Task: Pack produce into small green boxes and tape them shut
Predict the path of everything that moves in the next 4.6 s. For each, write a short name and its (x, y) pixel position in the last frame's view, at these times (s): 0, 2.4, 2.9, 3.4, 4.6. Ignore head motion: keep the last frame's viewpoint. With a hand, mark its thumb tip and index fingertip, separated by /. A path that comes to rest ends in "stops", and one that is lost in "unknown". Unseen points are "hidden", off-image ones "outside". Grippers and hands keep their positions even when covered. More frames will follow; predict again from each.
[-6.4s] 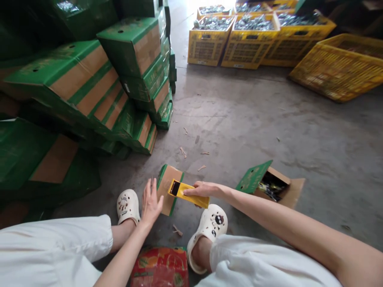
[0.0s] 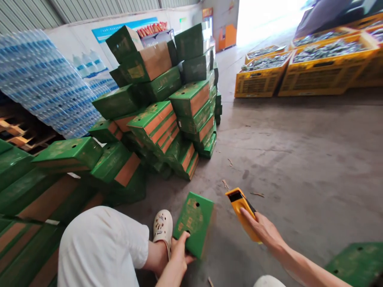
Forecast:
yellow tape dispenser: (243, 212) hidden (251, 224) stops
small green cardboard box: (194, 223) (151, 195) stops
small green cardboard box: hidden (297, 275) (216, 229) (214, 229) (213, 229)
left hand: (188, 231)/(182, 230) (259, 234)/(259, 239) (205, 222)/(210, 223) (206, 226)/(212, 223) (189, 211)/(184, 197)

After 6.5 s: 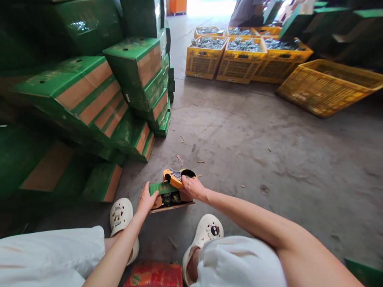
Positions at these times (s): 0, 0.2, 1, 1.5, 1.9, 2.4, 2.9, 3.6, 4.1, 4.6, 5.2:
yellow tape dispenser: (177, 178) (178, 178) (177, 177) (180, 179) (179, 180) (180, 179) (184, 184) (176, 182) (176, 192) stops
small green cardboard box: (169, 196) (170, 195) (170, 195) (170, 195) (170, 195) (171, 197) (170, 205) (169, 202) (166, 211) stops
left hand: (156, 189)/(149, 180) (160, 206)/(159, 189) (172, 207)/(166, 182) (170, 206)/(166, 183) (170, 205)/(167, 183) (169, 208)/(168, 187) (168, 218)/(168, 194) (170, 218)/(170, 194) (162, 225)/(168, 199) (166, 223)/(167, 196) (173, 224)/(173, 197)
right hand: (180, 190)/(181, 183) (180, 189)/(182, 182) (181, 187)/(182, 181) (185, 191)/(184, 183) (186, 195)/(183, 181) (182, 192)/(185, 183) (186, 199)/(188, 189) (186, 202)/(180, 186) (181, 213)/(180, 195) unknown

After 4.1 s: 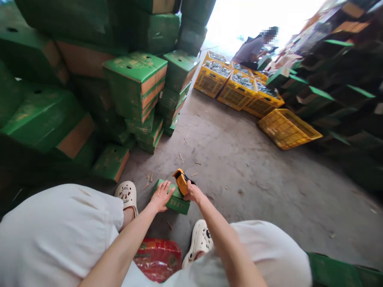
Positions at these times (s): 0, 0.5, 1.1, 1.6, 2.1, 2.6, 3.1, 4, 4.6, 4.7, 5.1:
yellow tape dispenser: (183, 183) (182, 182) (181, 180) (180, 181) (179, 182) (178, 183) (174, 186) (171, 191) stops
left hand: (166, 208)/(174, 188) (167, 208)/(173, 186) (173, 209)/(177, 187) (165, 204)/(172, 189) (167, 202)/(171, 189) (165, 201)/(169, 190) (164, 200)/(169, 191) (160, 181)/(159, 183) (161, 183)/(158, 187) stops

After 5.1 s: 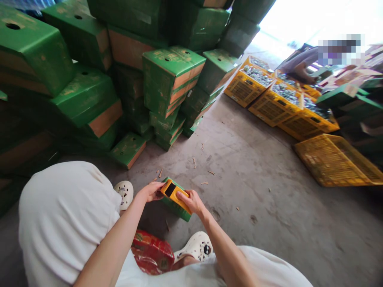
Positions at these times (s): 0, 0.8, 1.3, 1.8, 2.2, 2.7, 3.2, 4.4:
yellow tape dispenser: (177, 195) (176, 196) (176, 195) (184, 200) (180, 198) (178, 197) (177, 196) (185, 198)
right hand: (176, 193)/(184, 201) (176, 193)/(183, 201) (176, 193)/(182, 201) (182, 196)/(189, 205) (179, 194)/(188, 203) (176, 192)/(186, 201) (176, 193)/(187, 201) (181, 196)/(195, 201)

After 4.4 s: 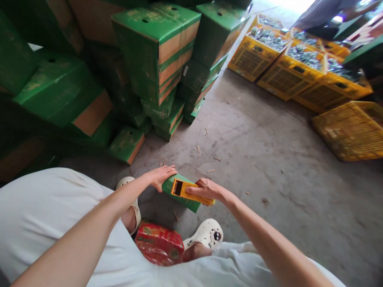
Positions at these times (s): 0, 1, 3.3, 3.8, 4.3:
yellow tape dispenser: (190, 192) (205, 205) (210, 209) (213, 203) (213, 206)
left hand: (161, 191)/(178, 175) (165, 196)/(183, 177) (187, 209)/(201, 190) (173, 201)/(185, 180) (181, 195)/(173, 181)
right hand: (185, 190)/(201, 194) (201, 200)/(211, 208) (206, 204)/(208, 204) (215, 204)/(217, 205) unknown

